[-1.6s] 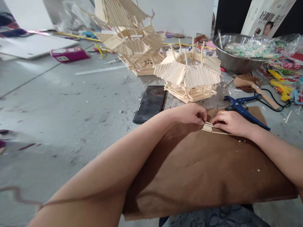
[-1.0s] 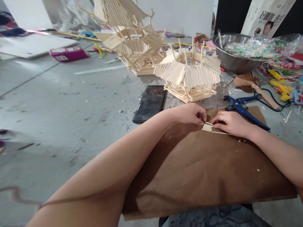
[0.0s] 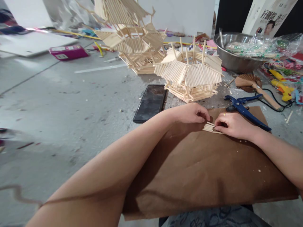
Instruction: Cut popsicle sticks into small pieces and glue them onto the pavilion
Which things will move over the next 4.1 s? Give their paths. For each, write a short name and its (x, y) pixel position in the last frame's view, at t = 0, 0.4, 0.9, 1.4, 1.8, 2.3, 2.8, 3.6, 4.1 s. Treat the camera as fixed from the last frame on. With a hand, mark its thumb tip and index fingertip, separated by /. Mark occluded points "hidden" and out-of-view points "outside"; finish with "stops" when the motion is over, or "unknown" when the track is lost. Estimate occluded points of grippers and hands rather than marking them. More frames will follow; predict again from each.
short wooden stick: (211, 124) (211, 124) (216, 119) (215, 120) (214, 121) (211, 123) stops
right hand: (216, 127)/(215, 128) (215, 126)/(215, 129) (221, 120)/(220, 122) (221, 119)/(220, 121) (220, 121)/(219, 123) (216, 124)/(216, 126) (215, 123)/(215, 125) stops

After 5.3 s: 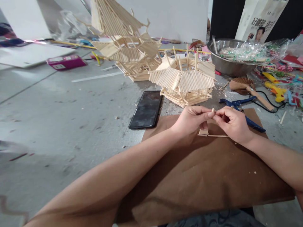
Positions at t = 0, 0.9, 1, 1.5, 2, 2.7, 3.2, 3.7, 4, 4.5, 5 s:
blue pipe cutter: (238, 107) (235, 104) (235, 103) (247, 76) (249, 75) (233, 93) (219, 108) (218, 109) (218, 109) (218, 111) (223, 103)
short wooden stick: (213, 111) (203, 105) (202, 106) (206, 108) (207, 108) (209, 109) (203, 106) (201, 107) (201, 107) (200, 109) (207, 106)
left hand: (217, 114)/(215, 116) (207, 107)/(204, 108) (205, 107)/(203, 109) (212, 110)/(207, 112) (212, 112)/(208, 117) (212, 111)/(209, 114) (207, 109)/(207, 110) (206, 109)/(206, 113) (206, 110)/(206, 115) (207, 111)/(206, 117) (209, 107)/(208, 114)
right hand: (214, 116)/(214, 119) (239, 113)/(243, 112) (239, 111)/(242, 107) (244, 97)/(244, 96) (244, 98)/(238, 88) (231, 112)/(228, 97) (224, 119)/(222, 104) (224, 119)/(221, 106) (224, 120)/(221, 108) (226, 121)/(223, 112) (226, 116)/(225, 104)

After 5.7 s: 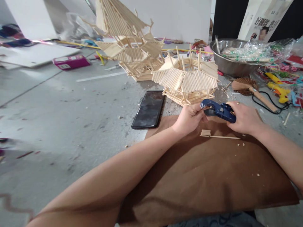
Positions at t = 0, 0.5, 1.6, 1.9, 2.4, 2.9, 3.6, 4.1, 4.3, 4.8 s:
blue pipe cutter: (221, 110) (220, 111) (221, 109) (220, 110) (219, 110) (219, 111) (225, 103) (220, 109) (220, 109) (224, 104)
short wooden stick: (206, 108) (205, 108) (206, 105) (205, 107) (203, 108) (202, 109) (208, 107) (206, 106) (205, 108) (208, 119)
left hand: (207, 109)/(209, 117) (204, 111)/(209, 116) (207, 108)/(208, 112) (203, 110)/(207, 113) (204, 111)/(207, 111) (205, 111)/(208, 111) (210, 108)/(208, 112) (206, 109)/(207, 114) (207, 109)/(208, 114) (209, 122)/(208, 124)

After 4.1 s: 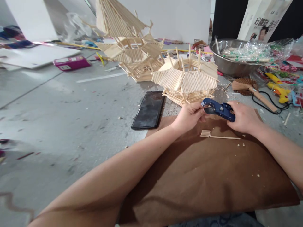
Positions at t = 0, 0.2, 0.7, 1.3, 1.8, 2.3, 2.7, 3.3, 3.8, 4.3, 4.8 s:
blue pipe cutter: (220, 109) (219, 110) (224, 104) (222, 106) (222, 107) (222, 107) (222, 107) (225, 102) (221, 109) stops
short wooden stick: (205, 107) (205, 108) (208, 120) (208, 129) (207, 131) (208, 130) (208, 131) (210, 107) (207, 107) (206, 109) (205, 108)
left hand: (206, 109)/(207, 114) (207, 110)/(207, 115) (209, 122)/(207, 125) (204, 126)/(213, 130) (202, 126)/(211, 132) (203, 129)/(208, 132) (204, 131)/(205, 133) (208, 111)/(211, 108) (207, 110)/(210, 112) (205, 109)/(208, 116) (203, 110)/(205, 120)
right hand: (228, 119)/(225, 106) (228, 119)/(225, 107) (230, 115)/(230, 105) (230, 117)/(229, 106) (230, 117)/(229, 107) (230, 117)/(229, 107) (229, 117)/(228, 107) (230, 115)/(229, 100) (228, 119)/(225, 104) (228, 120)/(224, 106) (228, 120)/(224, 108)

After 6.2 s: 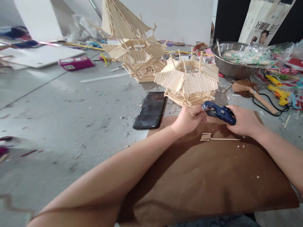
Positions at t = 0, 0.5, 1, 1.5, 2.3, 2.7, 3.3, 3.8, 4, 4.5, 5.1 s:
left hand: (207, 112)/(206, 122) (205, 112)/(206, 121) (206, 112)/(207, 119) (208, 111)/(208, 114) (203, 112)/(206, 113) (202, 113)/(206, 115) (209, 112)/(209, 114) (205, 113)/(206, 114) (205, 113)/(206, 114) (208, 110)/(204, 115) (206, 112)/(203, 115)
right hand: (228, 122)/(224, 111) (228, 123)/(224, 113) (228, 123)/(226, 116) (228, 119)/(227, 108) (227, 123)/(224, 110) (227, 123)/(225, 114) (228, 120)/(227, 110) (226, 122)/(224, 109) (226, 122)/(224, 109) stops

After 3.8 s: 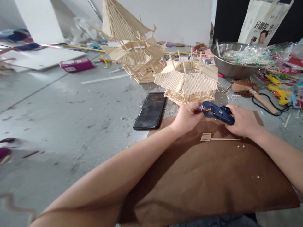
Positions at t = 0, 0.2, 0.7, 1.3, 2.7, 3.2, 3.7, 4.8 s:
blue pipe cutter: (219, 112) (219, 112) (218, 113) (219, 113) (226, 103) (225, 111) stops
short wooden stick: (205, 110) (205, 110) (205, 111) (204, 111) (210, 111) (209, 122) (208, 131) (208, 132)
long wooden stick: (225, 139) (225, 139) (225, 139) (225, 139) (225, 139) (225, 139) (223, 139) (221, 130)
right hand: (226, 122)/(224, 109) (226, 122)/(224, 109) (227, 122)/(224, 110) (227, 122)/(225, 112) (231, 115)/(231, 103) (223, 120)/(229, 104) (225, 137)/(227, 137) (223, 129)/(222, 131)

